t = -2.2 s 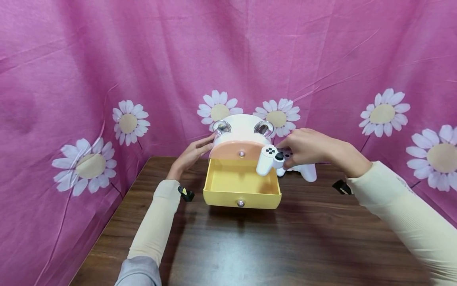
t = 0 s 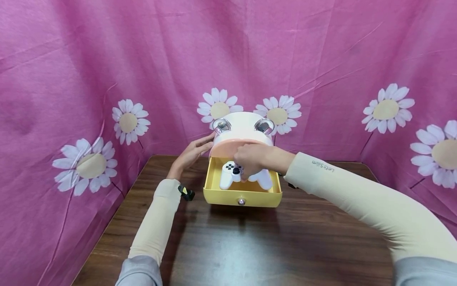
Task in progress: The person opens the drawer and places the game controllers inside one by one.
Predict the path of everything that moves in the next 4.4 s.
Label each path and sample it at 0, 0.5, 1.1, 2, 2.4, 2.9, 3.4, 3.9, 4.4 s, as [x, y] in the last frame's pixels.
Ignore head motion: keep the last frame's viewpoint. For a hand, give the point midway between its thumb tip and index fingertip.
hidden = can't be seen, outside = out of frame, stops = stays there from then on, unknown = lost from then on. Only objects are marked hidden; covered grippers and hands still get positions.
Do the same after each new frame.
right hand: [247, 177] [246, 178] [248, 178] [250, 171] [256, 176] [257, 190] [250, 202] [248, 207] [248, 208]

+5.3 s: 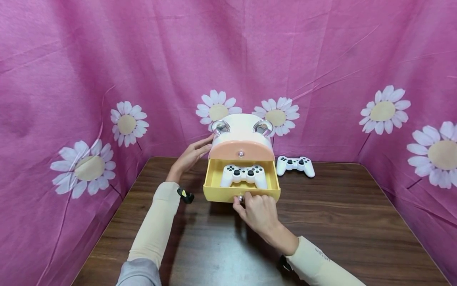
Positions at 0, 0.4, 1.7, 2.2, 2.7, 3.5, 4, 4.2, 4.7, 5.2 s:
yellow drawer: [241, 188] [241, 184] [241, 167] stops
pale green drawer: hidden hidden [232, 180] [232, 180] [232, 180] [239, 180] [240, 180] [240, 181] [241, 183] [240, 186]
right hand: [248, 204] [246, 198] [247, 175] [247, 174] [248, 182] [245, 188] [246, 188] [246, 190] [246, 195] [246, 201]

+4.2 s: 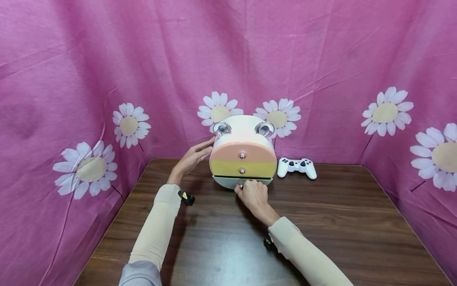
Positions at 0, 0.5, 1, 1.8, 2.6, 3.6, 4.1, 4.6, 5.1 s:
pale green drawer: [241, 183] [242, 185] [242, 188] [242, 192] [242, 196] stops
right hand: [247, 191] [247, 197] [247, 203] [247, 213] [248, 220] [255, 214] [278, 190] [296, 165] [302, 162]

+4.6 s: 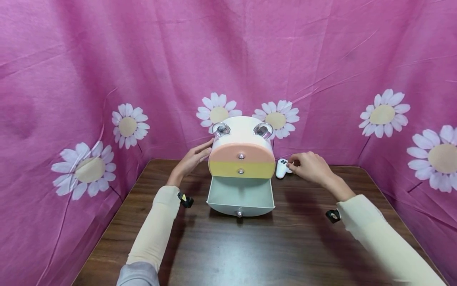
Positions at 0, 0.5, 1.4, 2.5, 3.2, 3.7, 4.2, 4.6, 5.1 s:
white game controller: [292, 168] [292, 168] [295, 168] [295, 172] [296, 172] [297, 172] [298, 170] [300, 171] [299, 175]
right hand: [294, 166] [301, 163] [300, 164] [298, 172] [300, 173] [300, 173] [302, 174] [302, 175] [305, 179]

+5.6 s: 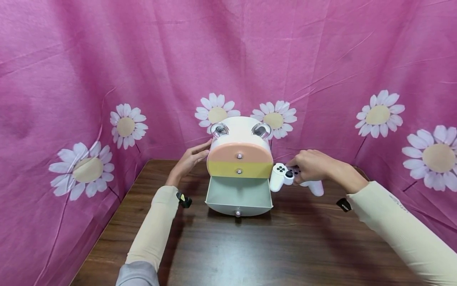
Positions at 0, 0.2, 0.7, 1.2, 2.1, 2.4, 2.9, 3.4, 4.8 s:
white game controller: [296, 176] [293, 177] [282, 178] [268, 179] [249, 181] [245, 184] [241, 186] [242, 189] [240, 190]
right hand: [302, 181] [300, 183] [290, 183] [277, 183] [255, 187] [250, 188] [248, 192] stops

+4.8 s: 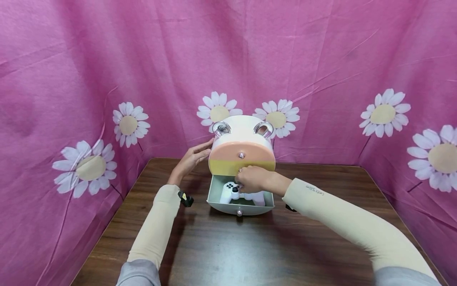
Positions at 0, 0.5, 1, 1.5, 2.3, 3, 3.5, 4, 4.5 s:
pale green drawer: [241, 202] [241, 202] [241, 202] [240, 202] [241, 201] [241, 193] [241, 190] [242, 185] [240, 180]
right hand: [247, 192] [250, 191] [248, 208] [246, 219] [245, 220] [247, 208] [245, 203] [246, 196] [246, 189]

